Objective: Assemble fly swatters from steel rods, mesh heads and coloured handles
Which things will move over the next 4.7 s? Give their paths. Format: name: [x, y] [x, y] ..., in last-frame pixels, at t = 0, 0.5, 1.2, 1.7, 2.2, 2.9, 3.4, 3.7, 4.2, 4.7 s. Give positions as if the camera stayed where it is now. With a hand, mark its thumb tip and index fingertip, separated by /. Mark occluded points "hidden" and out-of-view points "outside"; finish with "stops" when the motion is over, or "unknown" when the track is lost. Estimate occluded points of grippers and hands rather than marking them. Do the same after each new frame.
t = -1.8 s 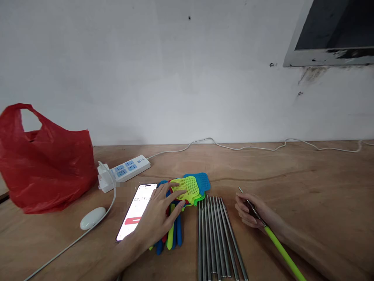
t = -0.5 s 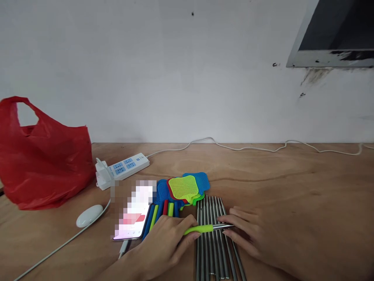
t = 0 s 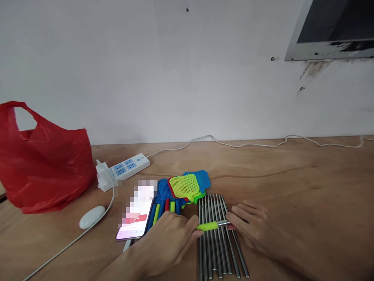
lime green handle: [198, 228] [178, 213] [186, 203] [188, 214] [188, 220] stops
steel rod: [227, 222] [224, 205] [229, 192] [227, 194] [226, 194] [226, 195] [210, 216] [213, 213] [212, 224] [213, 220]
left hand: [201, 231]/[191, 241] [185, 207]/[168, 228] [189, 206]/[188, 199] [188, 207]/[186, 197] [186, 204]/[186, 200] [180, 202]/[179, 204] [195, 222]/[198, 213] [192, 218]/[191, 224] [199, 229]/[195, 231] [200, 226]/[190, 239]
right hand: [231, 220]/[228, 224] [240, 207]/[233, 209] [236, 199]/[234, 207] [234, 201]/[232, 209] [234, 202]/[234, 211] [234, 201]/[232, 210] [231, 221]/[218, 214] [229, 218]/[226, 215] [230, 224]/[230, 229] [231, 215]/[239, 228]

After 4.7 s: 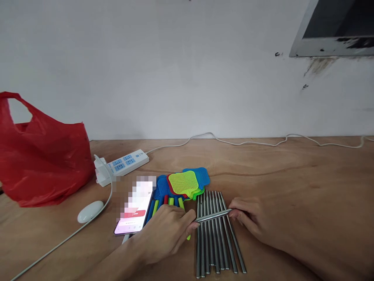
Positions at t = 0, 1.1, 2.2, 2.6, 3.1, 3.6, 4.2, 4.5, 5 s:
steel rod: [212, 216] [206, 224] [210, 227] [210, 229] [211, 224] [212, 232] [240, 211] [246, 223] [233, 221]
left hand: [198, 223]/[188, 235] [185, 232]/[176, 242] [182, 233]/[171, 245] [175, 234]/[167, 244] [176, 231]/[171, 240] [192, 239]/[187, 248] [188, 231]/[201, 234] [184, 237]/[201, 237] [193, 245]/[197, 249]
right hand: [229, 212]/[237, 225] [239, 221]/[233, 228] [241, 220]/[252, 233] [248, 227]/[256, 239] [250, 222]/[250, 237] [240, 232]/[244, 248] [241, 173]/[240, 184] [224, 182]/[227, 181] [225, 194]/[224, 195]

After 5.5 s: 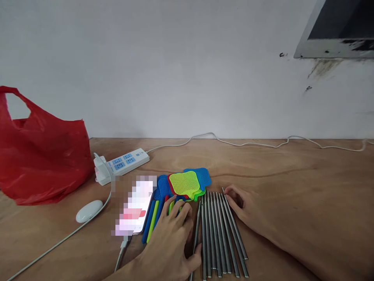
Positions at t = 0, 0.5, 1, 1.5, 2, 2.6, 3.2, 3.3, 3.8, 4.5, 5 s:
lime green handle: [185, 220] [185, 220] [185, 220] [185, 220] [185, 220] [185, 231] [190, 232] [191, 232] [194, 222] [189, 216] [190, 218]
steel rod: [196, 237] [195, 228] [214, 235] [237, 234] [233, 233] [233, 232] [234, 232] [235, 231] [221, 194] [226, 196] [224, 197]
left hand: [197, 244]/[190, 245] [188, 240]/[188, 243] [203, 252]/[201, 255] [188, 214]/[183, 201] [192, 227]/[182, 206] [193, 239]/[188, 211] [193, 238]/[190, 228] [190, 234]/[189, 231] [189, 225]/[190, 229] [186, 218]/[188, 217] [189, 221]/[191, 219]
right hand: [227, 196]/[226, 199] [227, 195]/[227, 199] [225, 223]/[216, 223] [237, 186]/[237, 200] [236, 187]/[235, 201] [236, 188]/[235, 200] [236, 187]/[236, 201] [237, 185]/[237, 198] [242, 184]/[237, 188] [244, 183]/[241, 187] [244, 181]/[239, 188]

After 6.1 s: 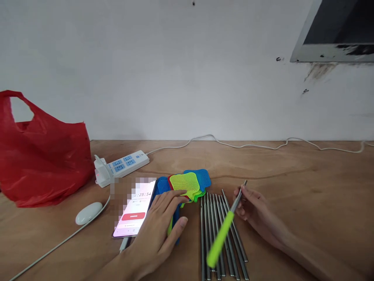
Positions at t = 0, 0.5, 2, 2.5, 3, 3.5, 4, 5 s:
lime green handle: [220, 239] [282, 252] [281, 252] [280, 252] [284, 254] [288, 253] [282, 252] [283, 254]
steel rod: [237, 201] [247, 203] [246, 202] [245, 202] [244, 205] [241, 225] [236, 228] [235, 227]
lime green mesh head: [185, 185] [187, 193] [185, 194] [186, 194] [182, 196] [186, 198] [189, 201] [189, 203]
left hand: [185, 216]/[191, 205] [185, 211]/[187, 191] [186, 209]/[178, 198] [189, 208]/[177, 200] [180, 200]/[179, 196] [182, 198]/[177, 188] [186, 205]/[182, 185] [189, 208]/[179, 184]
right hand: [240, 187]/[234, 198] [237, 186]/[240, 204] [237, 185]/[236, 201] [236, 185]/[236, 202] [234, 187]/[231, 205] [225, 213]/[223, 217] [223, 224]/[223, 225] [222, 235]/[228, 227]

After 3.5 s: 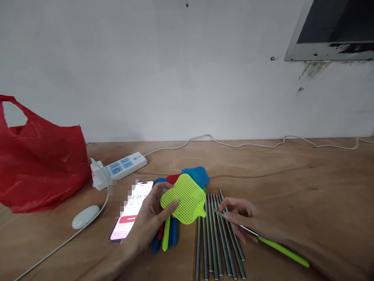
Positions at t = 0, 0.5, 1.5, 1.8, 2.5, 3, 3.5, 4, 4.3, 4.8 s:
lime green handle: [283, 251] [277, 250] [279, 252] [278, 252] [283, 262] [229, 250] [184, 228] [176, 217] [179, 223] [172, 228]
steel rod: [238, 224] [233, 227] [232, 226] [233, 227] [239, 234] [234, 205] [214, 205] [205, 200] [209, 210] [209, 223]
lime green mesh head: [183, 199] [186, 202] [186, 204] [186, 204] [191, 209] [238, 170] [249, 182] [234, 183] [238, 189] [259, 211]
left hand: [179, 199]/[174, 189] [183, 207]/[179, 186] [185, 209]/[176, 185] [185, 212]/[176, 186] [189, 217]/[181, 188] [183, 205]/[185, 224] [193, 226]/[190, 237] [185, 216]/[184, 223] [186, 221]/[183, 231] [195, 230]/[188, 238]
right hand: [222, 213]/[220, 217] [220, 224]/[221, 225] [219, 235]/[226, 227] [218, 225]/[224, 223] [218, 231]/[224, 227] [235, 187]/[230, 195] [231, 200]/[221, 198] [240, 188]/[243, 165] [223, 204]/[222, 206] [223, 215]/[226, 221]

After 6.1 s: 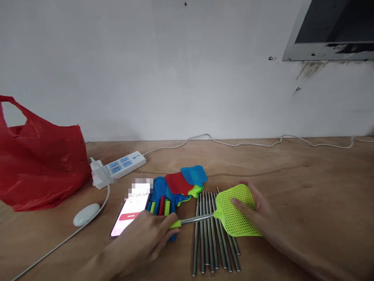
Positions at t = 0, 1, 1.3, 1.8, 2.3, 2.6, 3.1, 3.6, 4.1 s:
lime green handle: [167, 226] [175, 217] [197, 248] [266, 247] [269, 251] stops
steel rod: [197, 219] [199, 199] [217, 209] [246, 206] hidden hidden hidden hidden hidden
lime green mesh head: [240, 210] [231, 181] [239, 175] [233, 173] [232, 178] stops
blue handle: [173, 221] [173, 221] [173, 221] [173, 221] [173, 221] [173, 221] [173, 229] [177, 223] [180, 223]
left hand: [175, 229]/[169, 238] [187, 212]/[180, 227] [201, 231]/[197, 244] [178, 201]/[177, 203] [181, 209]/[171, 201] [180, 209]/[172, 204] [186, 220]/[178, 211] [185, 221]/[177, 219] [182, 221]/[182, 217]
right hand: [232, 197]/[236, 189] [236, 190]/[230, 190] [222, 189]/[217, 195] [237, 188]/[247, 199] [223, 192]/[230, 201] [223, 193]/[231, 203] [226, 202]/[230, 206] [227, 205]/[232, 210] [228, 204]/[235, 211]

